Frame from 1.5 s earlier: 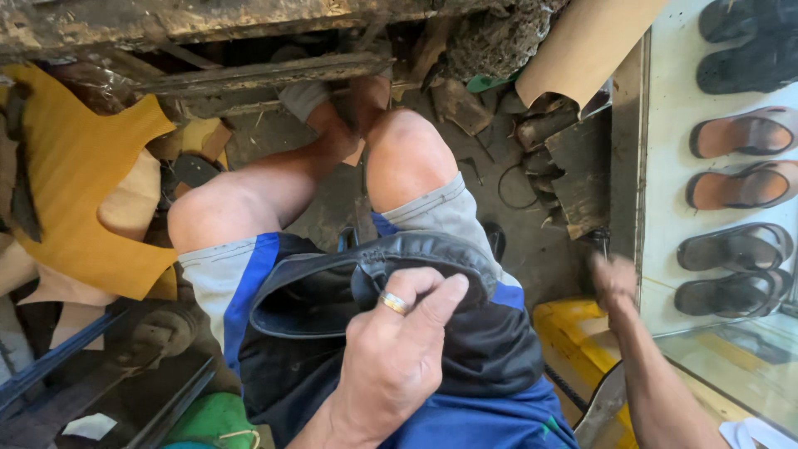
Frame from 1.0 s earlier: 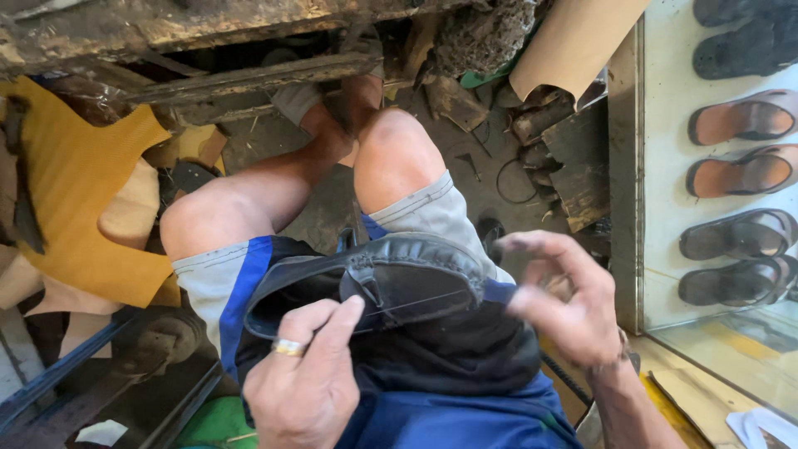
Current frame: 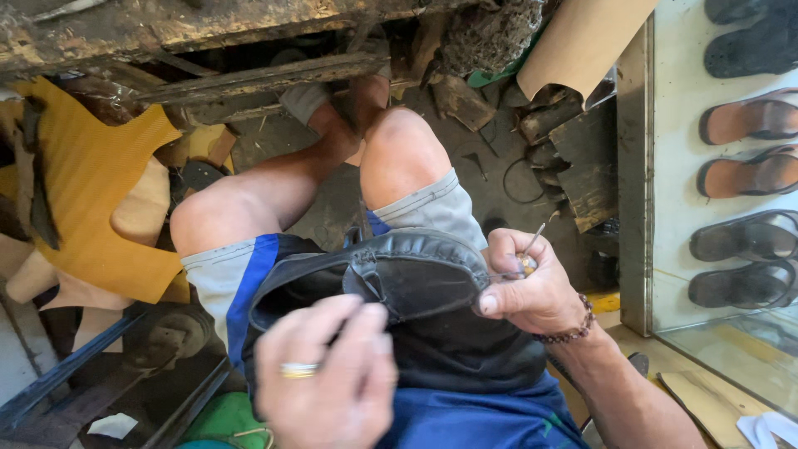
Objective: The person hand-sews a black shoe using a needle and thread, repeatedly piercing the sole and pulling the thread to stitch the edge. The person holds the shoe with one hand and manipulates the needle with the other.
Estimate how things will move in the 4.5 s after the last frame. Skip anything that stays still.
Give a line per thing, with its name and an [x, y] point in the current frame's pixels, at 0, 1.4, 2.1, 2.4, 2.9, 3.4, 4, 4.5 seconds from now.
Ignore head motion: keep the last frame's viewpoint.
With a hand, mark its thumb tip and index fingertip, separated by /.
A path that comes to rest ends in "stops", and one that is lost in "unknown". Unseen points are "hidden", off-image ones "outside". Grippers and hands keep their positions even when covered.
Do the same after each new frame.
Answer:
wooden-handled sewing awl: [529, 257] [516, 274] [515, 273] [517, 272] [510, 275] [560, 280] [531, 295] [520, 280]
thin dark thread: [430, 311] hidden hidden hidden hidden [503, 281] hidden hidden
left hand: [376, 335]/[377, 308] [451, 289]/[452, 285] [449, 287]/[451, 284] [453, 286]/[453, 282] [430, 288]/[446, 274] [433, 301]/[448, 276] [434, 303]/[449, 288] [414, 308]/[429, 307]
right hand: [483, 304]/[521, 276] [494, 286]/[497, 279] [494, 285]/[496, 277] [498, 287]/[500, 279] [476, 301]/[502, 277] [555, 287]/[558, 297] [472, 330]/[488, 256] [458, 302]/[509, 295]

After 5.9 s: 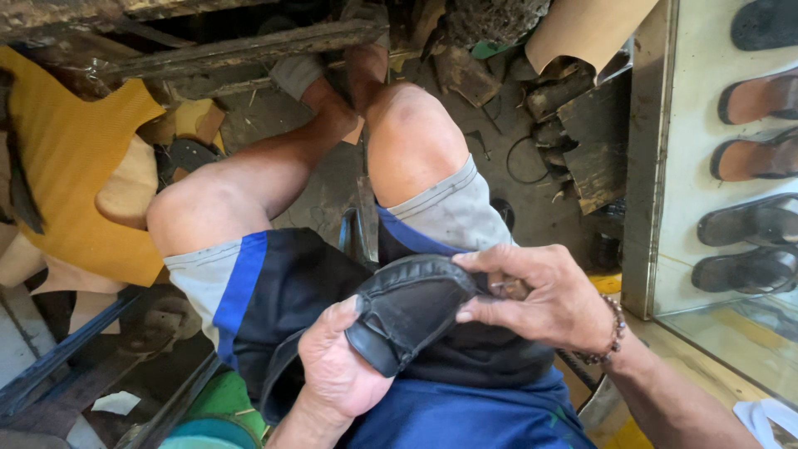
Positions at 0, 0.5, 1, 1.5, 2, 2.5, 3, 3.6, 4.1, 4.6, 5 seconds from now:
black leather shoe: [380, 322] [377, 321] [375, 320] [374, 321] [374, 319] [371, 314] [370, 312] [368, 310] [368, 308] [360, 306] [361, 308]
wooden-handled sewing awl: [505, 286] [552, 227] [519, 304] [518, 308] [513, 297] [497, 301] [489, 298] [485, 294] [492, 285] [481, 292] [481, 290]
left hand: [356, 305]/[408, 274] [332, 292]/[402, 273] [331, 293]/[392, 276] [346, 294]/[407, 277] [370, 310]/[421, 289] [370, 308]/[419, 284] [376, 306]/[421, 285] [377, 308]/[420, 289] [381, 305]/[421, 287] [375, 301]/[425, 272] [379, 303]/[421, 282]
right hand: [462, 319]/[458, 264] [538, 258]/[543, 184] [505, 330]/[490, 289] [500, 323]/[470, 291] [493, 317]/[461, 294] [477, 312]/[450, 286] [472, 313]/[444, 288] [470, 309]/[443, 282] [468, 305]/[447, 290] [470, 310]/[443, 282] [470, 310]/[441, 280]

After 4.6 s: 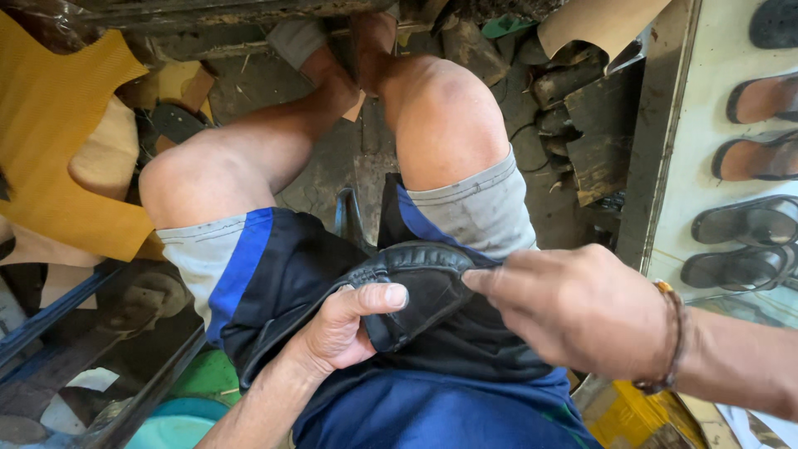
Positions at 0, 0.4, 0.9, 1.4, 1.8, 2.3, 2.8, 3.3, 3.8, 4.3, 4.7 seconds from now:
black leather shoe: [382, 299] [381, 300] [387, 301] [382, 290] [383, 285] [380, 282] [379, 280] [380, 279] [382, 278] [395, 281] [385, 284]
wooden-handled sewing awl: [511, 289] [511, 287] [525, 282] [542, 265] [542, 261] [536, 266] [534, 281] [531, 276] [528, 281] [543, 248] [532, 251]
thin dark thread: [462, 290] [462, 290] [462, 290] [462, 290] [462, 290] [462, 290] [462, 290] [462, 290] [462, 290] [462, 290] [475, 305]
left hand: [401, 295]/[449, 265] [402, 296]/[443, 275] [417, 301]/[455, 278] [472, 294]/[482, 281] [477, 290]/[483, 274] [473, 284]/[474, 269] [471, 286]/[472, 277] [468, 288]/[469, 272] [467, 290]/[468, 274] [406, 346]/[391, 333] [451, 328]/[452, 320]
right hand: [498, 308]/[470, 277] [498, 308]/[468, 275] [505, 302]/[480, 280] [539, 295]/[493, 282] [536, 293]/[497, 284] [520, 302]/[489, 287] [515, 310]/[488, 292] [511, 310]/[487, 292] [506, 312]/[486, 295] [533, 281]/[509, 260] [513, 276]/[511, 253]

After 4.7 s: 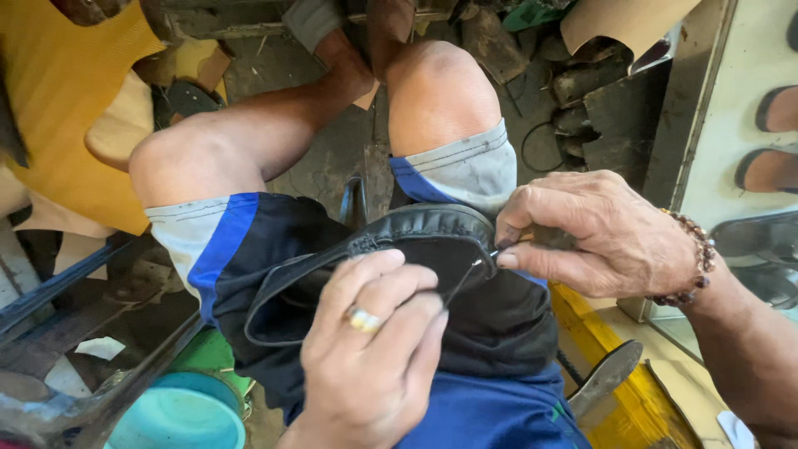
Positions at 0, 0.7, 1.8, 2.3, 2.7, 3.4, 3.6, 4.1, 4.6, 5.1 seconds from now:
wooden-handled sewing awl: [529, 239] [530, 234] [576, 248] [566, 224] [579, 232] [583, 247] [564, 265] [594, 262] [604, 228] [581, 253]
thin dark thread: [459, 284] [479, 260] [506, 243] [501, 250] [508, 245] [512, 249] [504, 258] [519, 260] [476, 262] [413, 271]
left hand: [437, 310]/[440, 304] [466, 289]/[472, 258] [444, 270]/[472, 248] [454, 270]/[472, 247] [454, 267]/[471, 244] [449, 264]/[467, 242] [451, 264]/[468, 241] [459, 264]/[472, 251] [425, 282]/[453, 262] [244, 310]/[244, 280]
right hand: [508, 264]/[508, 241] [504, 261]/[511, 236] [524, 264]/[555, 217] [511, 247]/[528, 201] [515, 248]/[533, 208] [524, 249]/[543, 227] [498, 277]/[528, 243] [541, 276]/[550, 263] [548, 200]/[553, 197] [633, 282]/[636, 282]

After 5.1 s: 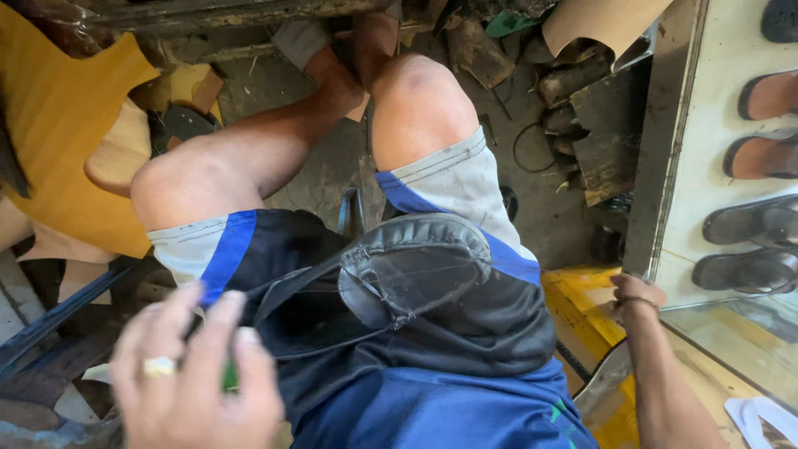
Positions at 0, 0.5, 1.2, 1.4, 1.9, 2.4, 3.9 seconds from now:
wooden-handled sewing awl: [557, 252] [540, 274] [558, 278] [531, 266] [534, 259] [543, 242] [545, 299]
thin dark thread: [405, 277] [494, 272] hidden hidden hidden [418, 254] [418, 254]
left hand: [232, 324]/[231, 295] [467, 279]/[455, 260] [445, 279]/[461, 267] [449, 280]/[462, 267] [437, 305]/[450, 274] [337, 283]/[397, 262] [393, 272]/[453, 254]
right hand: [627, 276]/[630, 276] [487, 285]/[496, 263] [501, 292]/[509, 244] [471, 295]/[510, 274] [468, 289]/[518, 272] [513, 279]/[525, 205] [521, 305]/[486, 265]

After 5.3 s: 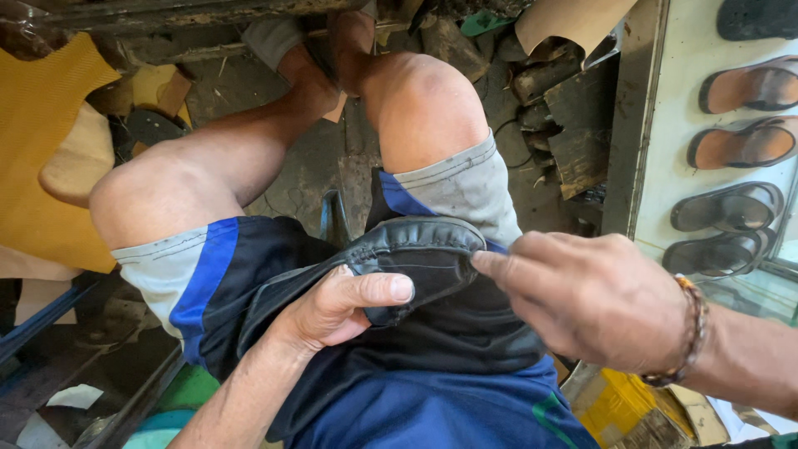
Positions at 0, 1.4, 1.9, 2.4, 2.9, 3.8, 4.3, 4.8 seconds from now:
wooden-handled sewing awl: [517, 279] [523, 277] [551, 258] [535, 235] [527, 229] [529, 227] [548, 246] [542, 239]
thin dark thread: [426, 266] [426, 266] [426, 266] [426, 266] [426, 266] [426, 266] [499, 287] [499, 282]
left hand: [403, 287]/[446, 246] [407, 287]/[452, 243] [418, 286]/[454, 245] [464, 275]/[471, 254] [461, 273]/[462, 254] [387, 321]/[365, 305] [474, 291]/[442, 308] [478, 287]/[440, 302]
right hand: [506, 288]/[479, 254] [502, 283]/[475, 254] [531, 290]/[485, 261] [531, 270]/[493, 261] [529, 263]/[489, 259] [535, 270]/[498, 271] [535, 284]/[511, 275] [528, 280]/[506, 272]

